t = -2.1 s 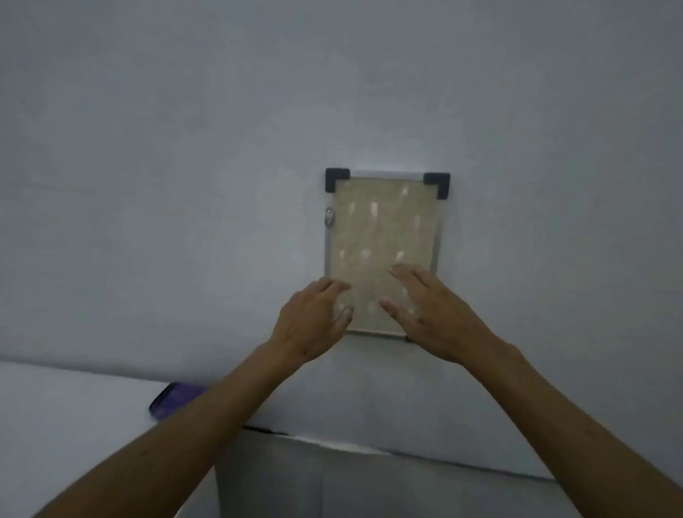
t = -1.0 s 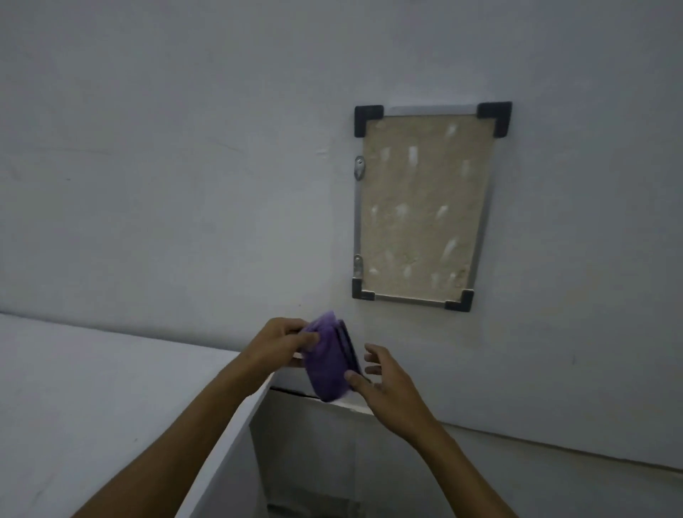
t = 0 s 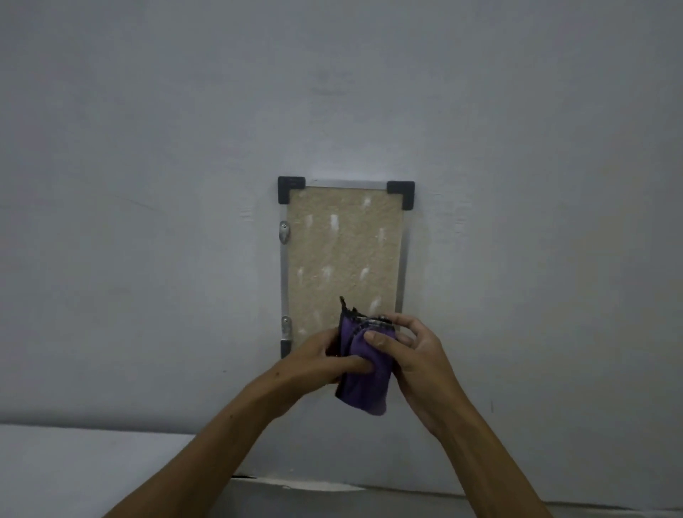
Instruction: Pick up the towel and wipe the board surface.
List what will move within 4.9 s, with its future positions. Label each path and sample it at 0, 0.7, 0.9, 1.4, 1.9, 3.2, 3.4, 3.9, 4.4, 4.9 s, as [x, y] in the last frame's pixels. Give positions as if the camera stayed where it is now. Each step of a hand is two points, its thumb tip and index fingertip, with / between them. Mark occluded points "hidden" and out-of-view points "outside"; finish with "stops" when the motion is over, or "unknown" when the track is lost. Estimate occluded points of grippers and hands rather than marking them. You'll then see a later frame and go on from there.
purple towel with black trim: [366, 363] [392, 333] [404, 331] [378, 197] [356, 197] [347, 205] [353, 198] [347, 188] [355, 201] [386, 198]
left hand: [376, 361]/[372, 334] [410, 379]/[412, 318] [398, 347]/[409, 325] [334, 191]/[336, 167] [333, 193]/[331, 177] [332, 195]/[336, 172] [332, 196]/[336, 170] [336, 201]/[338, 169] stops
right hand: [367, 337]/[379, 316] [389, 292]/[391, 300] [411, 286]/[403, 289] [376, 199]/[385, 189] [373, 204]/[379, 200] [362, 214]/[369, 207] [370, 207]/[377, 203] [364, 193]/[371, 191] [369, 208]/[374, 196] [401, 198]/[414, 194]

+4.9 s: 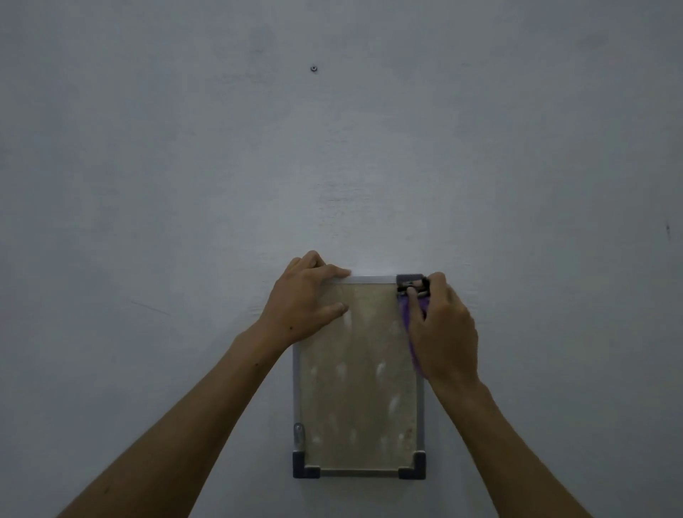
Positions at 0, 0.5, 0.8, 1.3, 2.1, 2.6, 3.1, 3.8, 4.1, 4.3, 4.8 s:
purple towel with black trim: [412, 315] [380, 317] [394, 317] [399, 320] [410, 311] [416, 307] [419, 304] [406, 316] [403, 301] [394, 316] [400, 304]
right hand: [413, 293]/[425, 288] [385, 302]/[394, 293] [397, 304]/[405, 297] [400, 307]/[408, 297] [406, 308]/[417, 295] [412, 280]/[427, 288] [418, 295]/[430, 291] [405, 311]/[417, 302] [410, 271]/[417, 284] [401, 314]/[404, 311] [405, 304]/[406, 297]

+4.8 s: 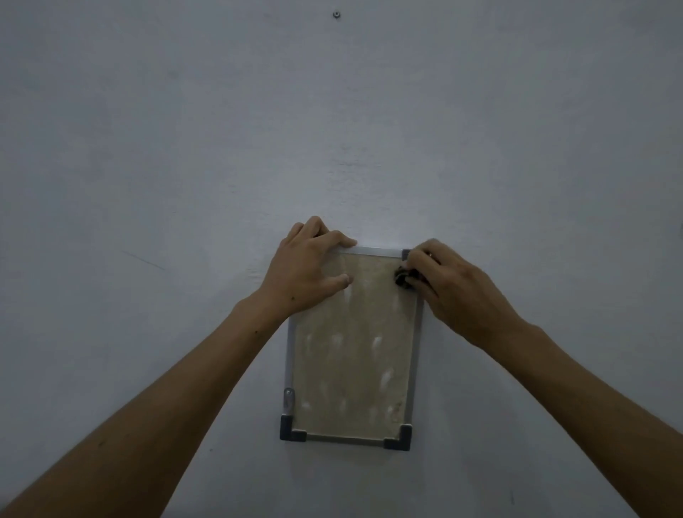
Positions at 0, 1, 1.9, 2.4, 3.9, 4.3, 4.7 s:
purple towel with black trim: [404, 279] [408, 283] [402, 295] [409, 295] [380, 303] [393, 284] [373, 302]
right hand: [409, 279]/[411, 273] [411, 289]/[412, 281] [401, 303]/[402, 296] [407, 298]/[411, 293] [381, 315]/[380, 304] [391, 285]/[395, 280] [372, 311]/[371, 300]

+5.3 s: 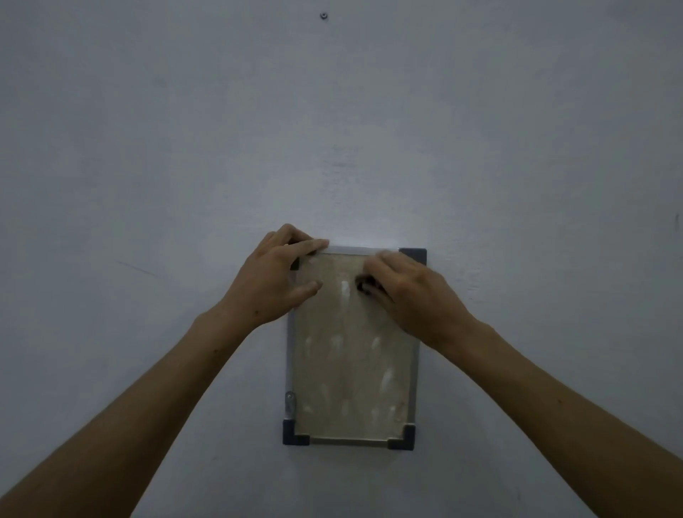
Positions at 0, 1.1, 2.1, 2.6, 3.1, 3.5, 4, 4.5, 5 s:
purple towel with black trim: [366, 284] [397, 293] [361, 281] [345, 280] [339, 293] [362, 276] [350, 296] [349, 308] [353, 291]
left hand: [322, 282]/[325, 237] [325, 284]/[324, 236] [324, 284]/[325, 236] [325, 285]/[325, 237] [324, 283]/[325, 237] [326, 284]/[325, 237] [325, 285]/[325, 236] [299, 286]/[314, 237] [299, 281]/[311, 234]
right hand: [366, 282]/[369, 278] [393, 297]/[400, 293] [361, 280]/[365, 278] [345, 277]/[349, 275] [339, 296]/[342, 291] [358, 276]/[365, 273] [349, 299]/[354, 292] [348, 314]/[351, 307] [348, 296]/[353, 287]

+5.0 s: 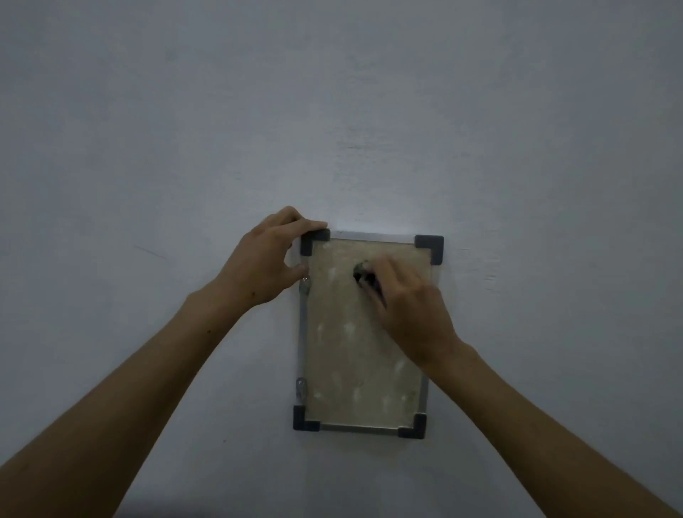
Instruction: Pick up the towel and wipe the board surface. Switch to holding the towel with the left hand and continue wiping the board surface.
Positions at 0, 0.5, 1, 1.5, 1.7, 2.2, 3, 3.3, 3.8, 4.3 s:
purple towel with black trim: [367, 278] [417, 286] [391, 258] [346, 308] [376, 317] [326, 316] [301, 267] [304, 267] [312, 275] [309, 272]
left hand: [311, 267]/[325, 219] [309, 265]/[323, 223] [312, 263]/[324, 226] [313, 263]/[326, 223] [328, 261]/[321, 249] [332, 238]/[342, 263] [313, 232]/[305, 234] [313, 234]/[303, 238] [327, 256]/[319, 253] [320, 240]/[310, 244]
right hand: [362, 283]/[368, 274] [411, 284]/[423, 281] [393, 255]/[398, 254] [344, 312]/[346, 298] [355, 273]/[378, 272] [336, 277]/[332, 258] [413, 238]/[416, 236] stops

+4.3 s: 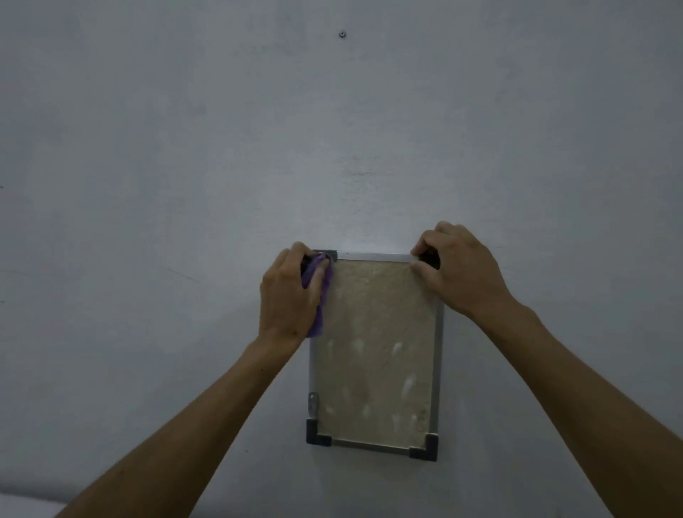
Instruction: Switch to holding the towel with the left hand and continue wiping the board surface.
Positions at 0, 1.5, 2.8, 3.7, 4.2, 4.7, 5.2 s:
purple towel with black trim: [317, 292] [317, 301] [333, 307] [346, 299] [361, 289] [358, 274] [385, 282]
left hand: [326, 262]/[318, 266] [336, 280]/[329, 276] [349, 280]/[338, 282] [359, 269]/[347, 273] [377, 276]/[362, 275] [369, 258]/[356, 262] [391, 277]/[379, 279]

